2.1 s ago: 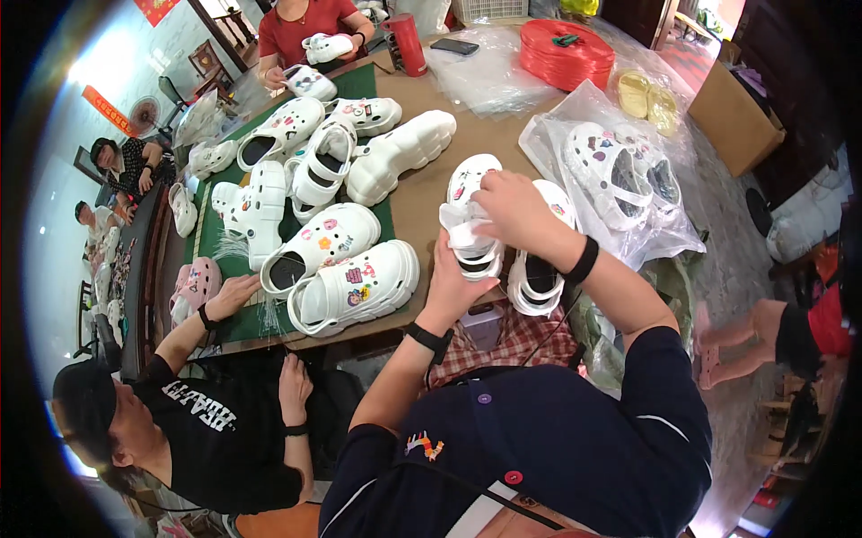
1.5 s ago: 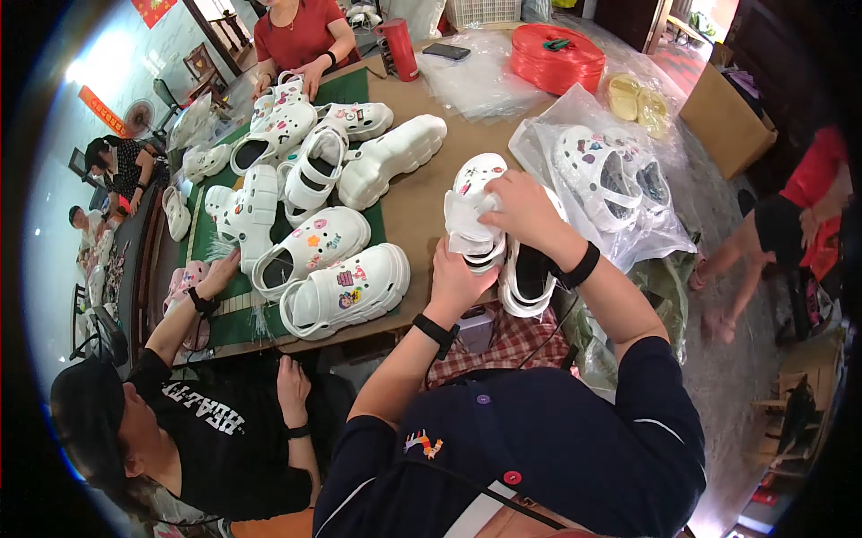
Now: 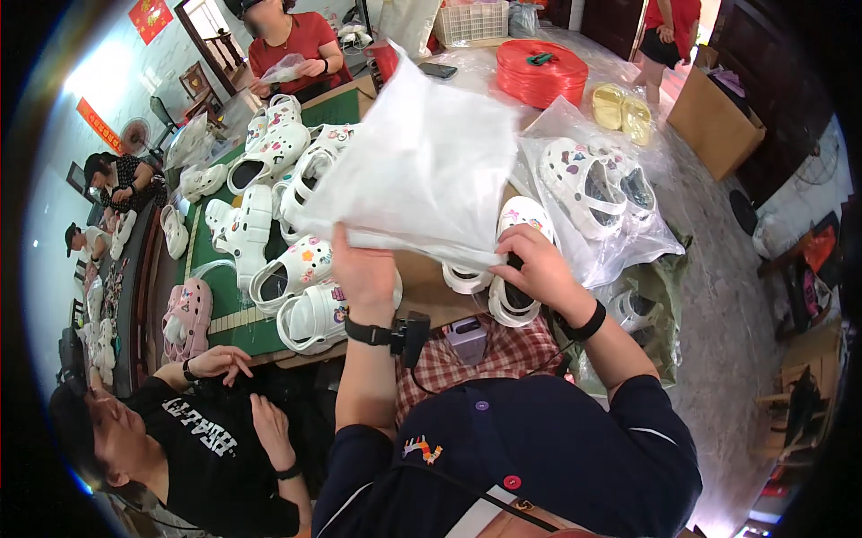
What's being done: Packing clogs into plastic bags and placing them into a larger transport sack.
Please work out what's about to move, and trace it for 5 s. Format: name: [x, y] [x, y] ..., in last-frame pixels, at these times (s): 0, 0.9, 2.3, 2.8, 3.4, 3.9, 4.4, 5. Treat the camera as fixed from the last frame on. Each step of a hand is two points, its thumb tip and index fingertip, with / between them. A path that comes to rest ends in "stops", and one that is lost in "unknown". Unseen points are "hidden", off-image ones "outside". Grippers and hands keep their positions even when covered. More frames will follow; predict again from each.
white clog with pink charms: [466, 276] [474, 213] [547, 271] [609, 283] [540, 344] [542, 357] [527, 357] [509, 312]
white clog with pink charms: [521, 249] [524, 211] hidden [557, 250] [539, 297] [541, 306] [530, 309] [541, 279]
clear plastic bag: [420, 164] [403, 221] [443, 219] [455, 214] [446, 216] [454, 219] [453, 215] [460, 205]
left hand: [338, 223]/[350, 200] [429, 302]/[438, 276] [465, 308]/[460, 275] [494, 299]/[491, 284] [470, 256]/[469, 255] [472, 284]/[461, 279] [472, 267]/[471, 262] [448, 287]/[436, 286]
right hand: [498, 265]/[506, 254] [479, 231]/[509, 213] [578, 262]/[561, 248] [598, 271]/[579, 254] [568, 318]/[554, 299] [569, 331]/[557, 318] [549, 331]/[549, 325] [542, 298]/[551, 294]

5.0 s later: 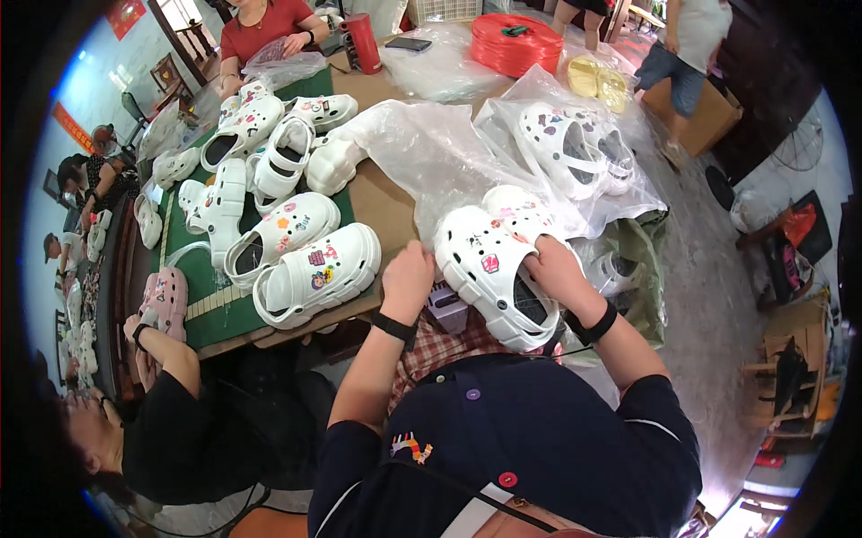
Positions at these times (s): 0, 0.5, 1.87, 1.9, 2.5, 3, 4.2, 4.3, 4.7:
white clog with pink charms: [493, 273] [481, 240] [433, 219] [431, 220] [438, 200] [432, 196] [434, 175] [425, 181] [421, 187]
white clog with pink charms: [528, 226] [527, 204] [491, 195] [488, 195] [496, 184] [488, 175] [495, 174] [486, 177] [482, 182]
clear plastic bag: [438, 168] [426, 162] [405, 153] [404, 154] [457, 128] [451, 127] [455, 167] stops
left hand: [429, 252]/[416, 252] [445, 273]/[441, 272] [504, 268]/[521, 220] [502, 267]/[517, 218] [494, 277]/[506, 226] [498, 244]/[486, 207] [444, 276]/[442, 274] [443, 278]/[440, 269] [443, 262]/[439, 238]
right hand: [525, 258]/[534, 254] [517, 226]/[522, 221] [524, 193]/[530, 199] [526, 195]/[532, 203] [541, 203]/[547, 194] [517, 214]/[520, 213] [465, 238]/[454, 204] [464, 236]/[451, 204] [525, 265]/[528, 258]

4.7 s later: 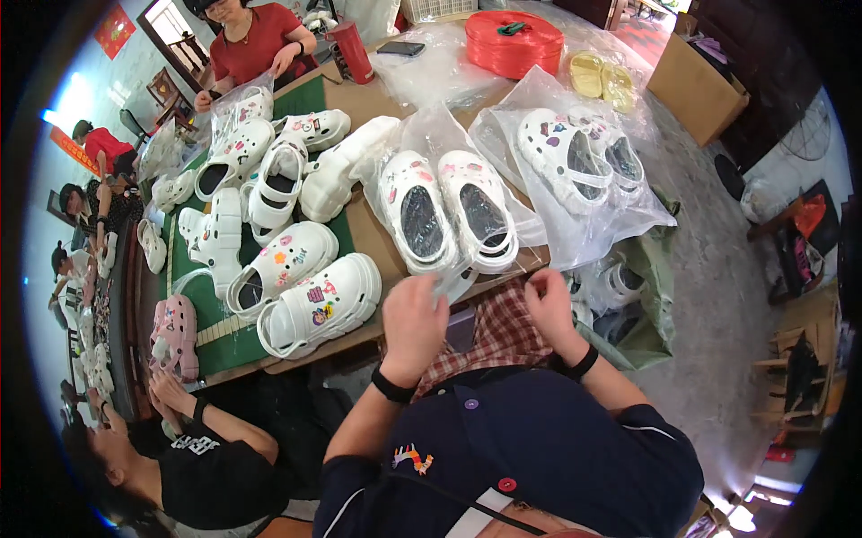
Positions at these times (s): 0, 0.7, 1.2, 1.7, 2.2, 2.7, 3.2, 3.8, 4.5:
white clog with pink charms: [416, 208] [416, 208] [416, 208] [416, 208] [416, 208] [414, 207] [407, 245] [486, 203] [685, 324]
white clog with pink charms: [478, 208] [480, 209] [475, 190] [476, 189] [476, 189] [475, 193] [474, 232] [599, 190] [744, 291]
clear plastic bag: [444, 195] [454, 201] [457, 231] [454, 239] [473, 231] [472, 248] [454, 267] [551, 253] [725, 325]
large green woven sack: [624, 299] [624, 299] [624, 299] [624, 299] [624, 299] [624, 299] [624, 299] [624, 299] [591, 322]
left hand: [441, 294]/[436, 272] [500, 273]/[507, 245] [488, 284]/[504, 259] [404, 296]/[405, 270] [420, 318]/[421, 287] [402, 253]/[422, 250] [422, 304]/[422, 290] [515, 317]/[460, 261] [554, 364]/[588, 321]
right hand: [528, 286]/[531, 278] [530, 270]/[532, 283] [549, 302]/[550, 316] [444, 309]/[432, 286] [449, 290]/[438, 266] [498, 252]/[518, 225] [482, 289]/[462, 289] [571, 284]/[537, 249] [734, 369]/[736, 335]

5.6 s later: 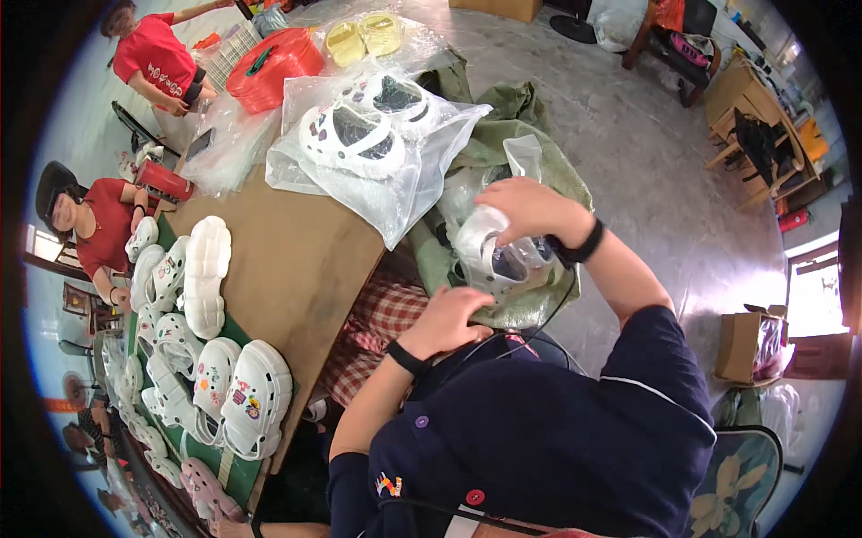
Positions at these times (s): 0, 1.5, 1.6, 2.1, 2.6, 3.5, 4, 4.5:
white clog with pink charms: [485, 249] [519, 214] [519, 214] [519, 214] hidden hidden hidden hidden
white clog with pink charms: [532, 246] [576, 214] [576, 214] [576, 214] hidden hidden hidden hidden
clear plastic bag: [505, 231] [551, 194] [551, 194] [551, 194] hidden hidden hidden hidden
large green woven sack: [505, 222] [554, 217] [551, 209] [542, 221] [523, 210] [538, 197] stops
white clog with orange flower charm: [215, 381] [215, 381] [215, 381] [215, 381] [215, 381] [216, 390] [241, 398] [267, 300]
white clog with cartoon charms: [256, 398] [256, 398] [256, 398] [256, 398] [256, 398] [256, 390] [260, 368] [271, 270]
left hand: [487, 333]/[489, 301] [438, 191]/[444, 199] [424, 169]/[436, 178] [408, 194]/[431, 208] [407, 217]/[405, 230] [230, 432]/[224, 427] [253, 405]/[257, 411] [278, 296]/[284, 304]
right hand: [498, 234]/[484, 205] [667, 142]/[654, 137] [684, 118]/[669, 110] [670, 169]/[668, 176] [453, 189]/[454, 176] [287, 433]/[270, 432] [279, 395]/[277, 392] [298, 256]/[293, 248]

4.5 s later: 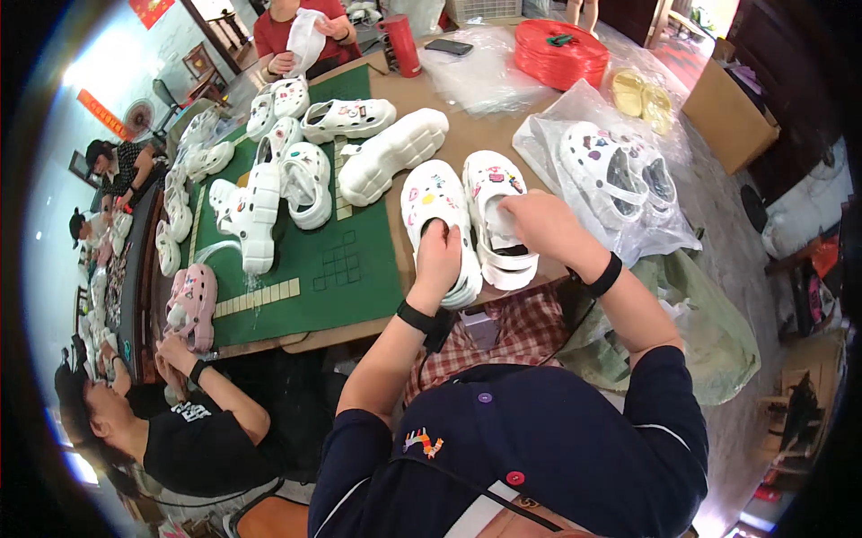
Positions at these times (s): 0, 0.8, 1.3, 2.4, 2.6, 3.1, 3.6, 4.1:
white clog with orange flower charm: [438, 222] [444, 217] [472, 185] [467, 214] stops
white clog with cartoon charms: [498, 215] [548, 204] stops
clear plastic bag with printed label: [502, 222] [618, 182] [559, 167] [400, 197] [399, 203] [417, 260] [384, 253] [395, 228]
left hand: [456, 230]/[451, 239] [495, 229]/[454, 213] [511, 201]/[486, 181] [361, 215]/[352, 202] [367, 230]/[337, 213] [357, 269]/[354, 251] [307, 268]/[290, 250] [352, 302]/[316, 302]
right hand: [513, 222]/[514, 212] [607, 202]/[583, 184] [589, 186]/[574, 170] [503, 187]/[475, 191] [464, 211]/[461, 203] [446, 252]/[446, 245] [448, 236]/[444, 224] [499, 158]/[495, 139]

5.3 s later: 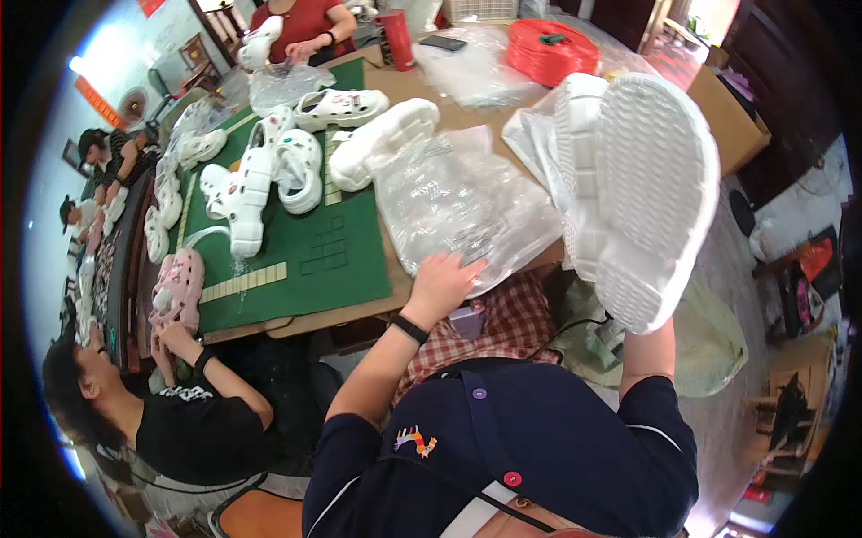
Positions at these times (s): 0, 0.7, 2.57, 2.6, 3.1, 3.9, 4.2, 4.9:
white clog with orange flower charm: [652, 199] [544, 325] [478, 241] [473, 243] [456, 241] [444, 229] [446, 217] [448, 219]
white clog with cartoon charms: [582, 175] [550, 257] [533, 200] [528, 203] [506, 209] [495, 220] [499, 229] [501, 231]
clear plastic bag with printed label: [461, 208] [459, 193] [433, 162] [429, 166] [408, 173] [407, 176] [425, 148] [426, 149]
left hand: [467, 278]/[480, 265] [455, 212]/[454, 212] [478, 268]/[472, 269] [476, 265]/[470, 266] [455, 271]/[441, 239] [493, 290]/[491, 281] [474, 282]/[476, 268] [487, 297]/[502, 258]
right hand: [622, 202]/[601, 182] [569, 285]/[557, 268] [514, 219]/[523, 224] [508, 218]/[519, 224] [463, 239]/[473, 233] [505, 185]/[503, 185] [523, 200]/[521, 198] [520, 199]/[520, 193]

